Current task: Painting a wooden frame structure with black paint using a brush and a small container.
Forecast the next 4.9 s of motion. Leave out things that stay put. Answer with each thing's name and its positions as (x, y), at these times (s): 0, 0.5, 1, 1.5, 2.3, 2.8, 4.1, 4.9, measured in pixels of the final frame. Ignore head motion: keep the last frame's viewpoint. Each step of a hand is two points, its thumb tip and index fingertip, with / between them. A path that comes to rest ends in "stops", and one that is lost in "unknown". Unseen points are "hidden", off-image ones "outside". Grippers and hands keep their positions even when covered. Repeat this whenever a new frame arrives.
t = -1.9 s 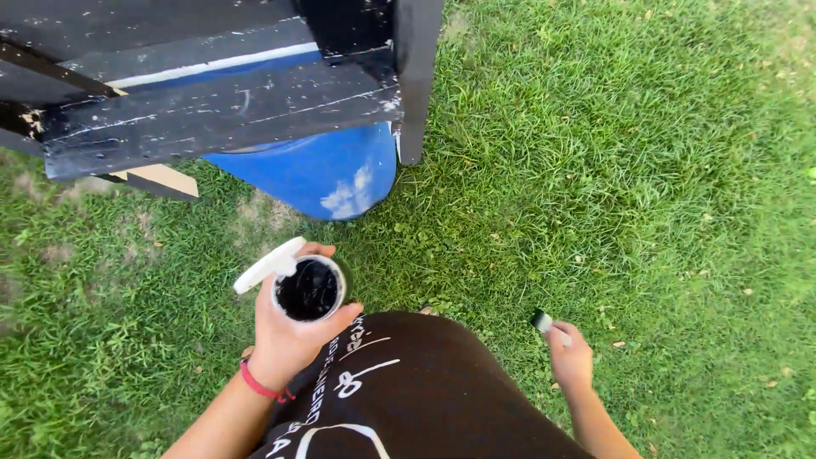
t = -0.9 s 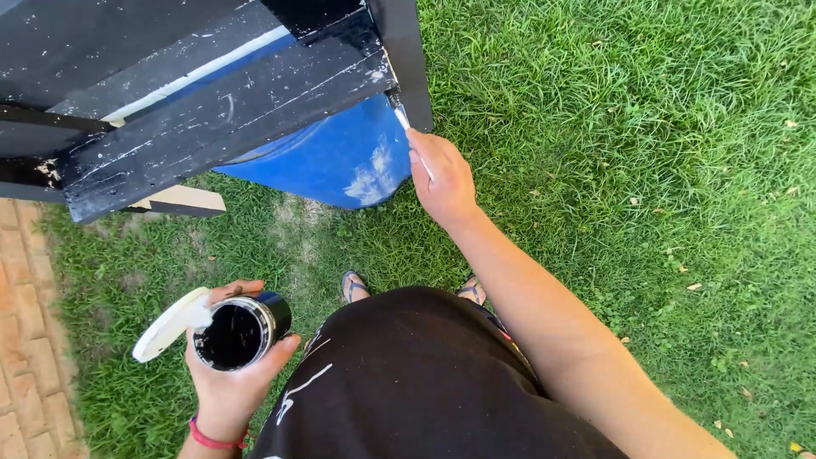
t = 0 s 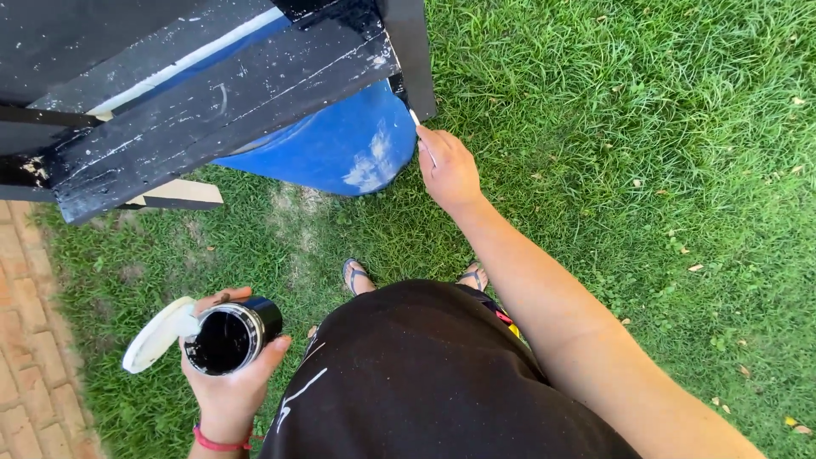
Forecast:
small black paint container with white hinged lid: (227, 337) (229, 338) (225, 339) (229, 335) (224, 342) (225, 346) (208, 361) (222, 349)
white-handled paintbrush: (418, 125) (423, 115) (420, 125) (423, 147) (428, 139) (420, 117) (415, 129) (422, 117)
left hand: (283, 336)/(228, 299) (285, 335)/(234, 299) (280, 337)/(229, 302) (285, 334)/(231, 299) (277, 339)/(224, 308) (277, 344)/(222, 314) (260, 357)/(208, 330) (274, 344)/(222, 317)
right hand: (423, 146)/(421, 130) (425, 129)/(418, 114) (426, 145)/(422, 128) (428, 172)/(425, 149) (439, 167)/(429, 147) (436, 149)/(429, 133) (418, 143)/(407, 140) (435, 138)/(431, 141)

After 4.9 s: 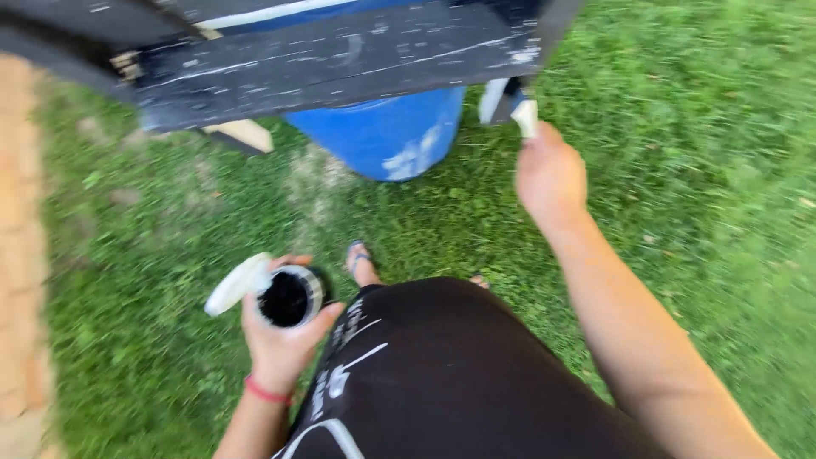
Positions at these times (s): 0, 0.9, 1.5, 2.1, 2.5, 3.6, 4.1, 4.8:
small black paint container with white hinged lid: (288, 297) (313, 299) (313, 300) (335, 298) (425, 303) (533, 228) (439, 190) (595, 184)
white-handled paintbrush: (527, 122) (524, 159) (531, 131) (566, 122) (616, 160) (680, 267) (650, 87) (582, 53)
left hand: (339, 305)/(293, 265) (359, 308)/(315, 263) (360, 310)/(319, 265) (379, 308)/(340, 265) (463, 315)/(423, 265) (553, 228)/(536, 173) (483, 209)/(446, 148) (629, 190)/(580, 145)
right hand: (534, 146)/(525, 147) (528, 176)/(519, 170) (532, 149)/(527, 135) (571, 138)/(566, 114) (601, 209)/(604, 189) (711, 298)/(679, 271) (677, 91)/(675, 82) (601, 50)/(598, 40)

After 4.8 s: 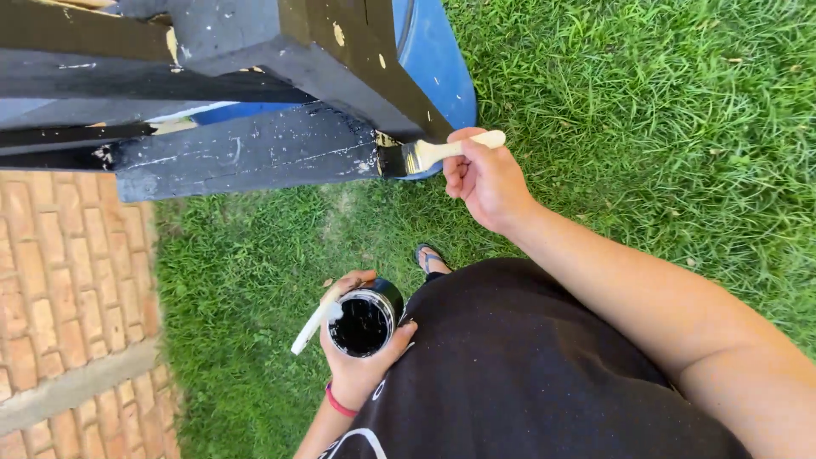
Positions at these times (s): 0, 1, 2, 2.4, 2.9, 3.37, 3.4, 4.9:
small black paint container with white hinged lid: (361, 321) (317, 309) (315, 295) (313, 292) (313, 289) (315, 297) stops
white-handled paintbrush: (439, 152) (446, 170) (439, 173) (419, 177) (425, 167) (429, 168) (430, 169) (431, 180)
left hand: (408, 322)/(356, 283) (362, 315)/(318, 274) (359, 305)/(317, 262) (357, 300)/(314, 257) (357, 298)/(317, 255) (358, 306)/(315, 263) stops
right hand: (463, 146)/(452, 140) (467, 170)/(458, 166) (446, 182)/(445, 179) (424, 191)/(410, 179) (430, 182)/(419, 170) (438, 181)/(430, 173) stops

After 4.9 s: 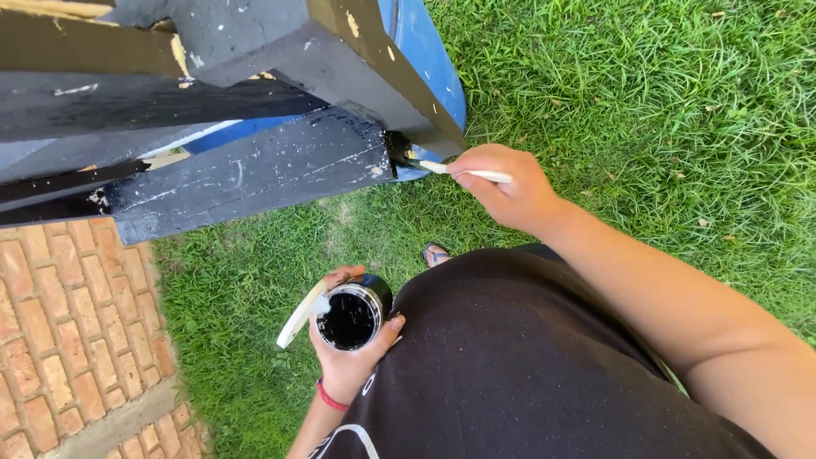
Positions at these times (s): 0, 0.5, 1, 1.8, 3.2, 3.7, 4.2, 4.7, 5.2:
small black paint container with white hinged lid: (351, 315) (352, 311) (350, 304) (369, 299) (379, 316) (381, 317) (383, 314) (379, 309) (381, 305)
white-handled paintbrush: (453, 170) (453, 171) (468, 165) (457, 184) (452, 178) (470, 163) (459, 162) (461, 161) (449, 168)
left hand: (397, 317)/(347, 279) (398, 313)/(349, 273) (397, 308)/(348, 268) (413, 306)/(366, 260) (423, 320)/(377, 277) (424, 323)/(375, 281) (428, 319)/(383, 277) (425, 315)/(379, 274) (425, 311)/(379, 269)
right hand: (462, 176)/(451, 169) (466, 178)/(455, 174) (476, 183)/(465, 173) (472, 194)/(457, 177) (470, 187)/(455, 174) (486, 171)/(468, 163) (475, 173)/(458, 162) (481, 174)/(465, 162) (467, 184)/(459, 175)

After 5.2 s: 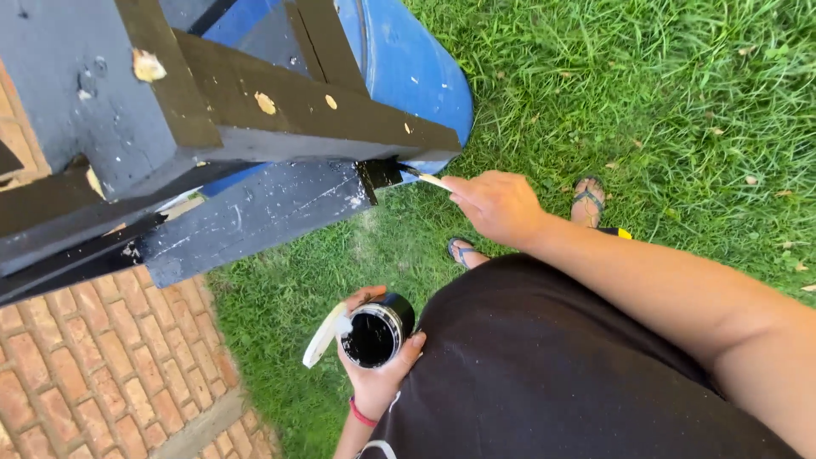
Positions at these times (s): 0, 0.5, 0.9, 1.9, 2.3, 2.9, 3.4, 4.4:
small black paint container with white hinged lid: (375, 333) (374, 337) (372, 338) (375, 343) (366, 337) (352, 338) (350, 335) (345, 339)
white-handled paintbrush: (436, 181) (436, 193) (436, 196) (446, 190) (420, 196) (423, 208) (421, 215) (429, 214)
left hand: (419, 333)/(370, 297) (418, 337)/(368, 302) (416, 339)/(370, 302) (420, 339)/(369, 304) (410, 335)/(360, 299) (398, 337)/(350, 302) (394, 336)/(345, 302) (389, 336)/(340, 305)
right hand: (456, 194)/(447, 187) (457, 207)/(442, 195) (460, 204)/(446, 199) (468, 198)/(453, 185) (442, 208)/(427, 198) (446, 226)/(435, 212) (449, 230)/(438, 221) (459, 224)/(436, 213)

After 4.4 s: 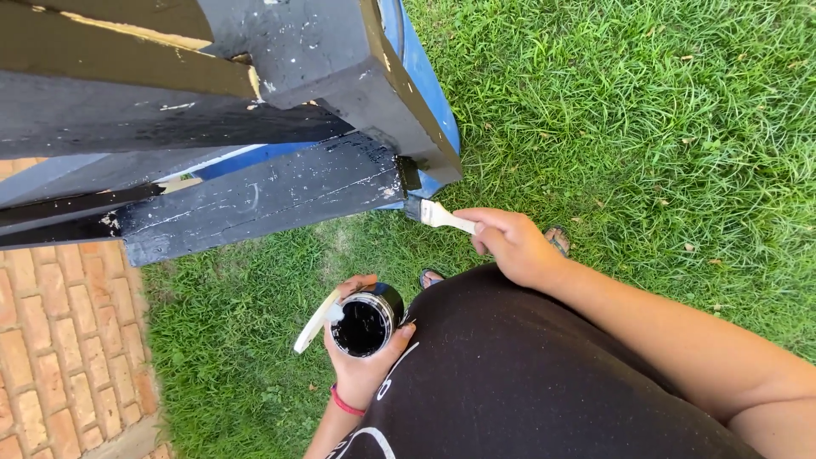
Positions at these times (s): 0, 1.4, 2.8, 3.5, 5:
small black paint container with white hinged lid: (363, 323) (364, 333) (359, 330) (363, 325) (444, 290)
white-handled paintbrush: (447, 218) (448, 212) (471, 211) (438, 184) (617, 153)
left hand: (408, 324)/(362, 288) (407, 335)/(361, 299) (402, 330)/(354, 297) (407, 326)/(359, 289) (494, 283)/(438, 251)
right hand: (476, 230)/(453, 218) (465, 233)/(467, 225) (492, 222)/(489, 224) (468, 211)/(449, 180) (625, 172)/(616, 163)

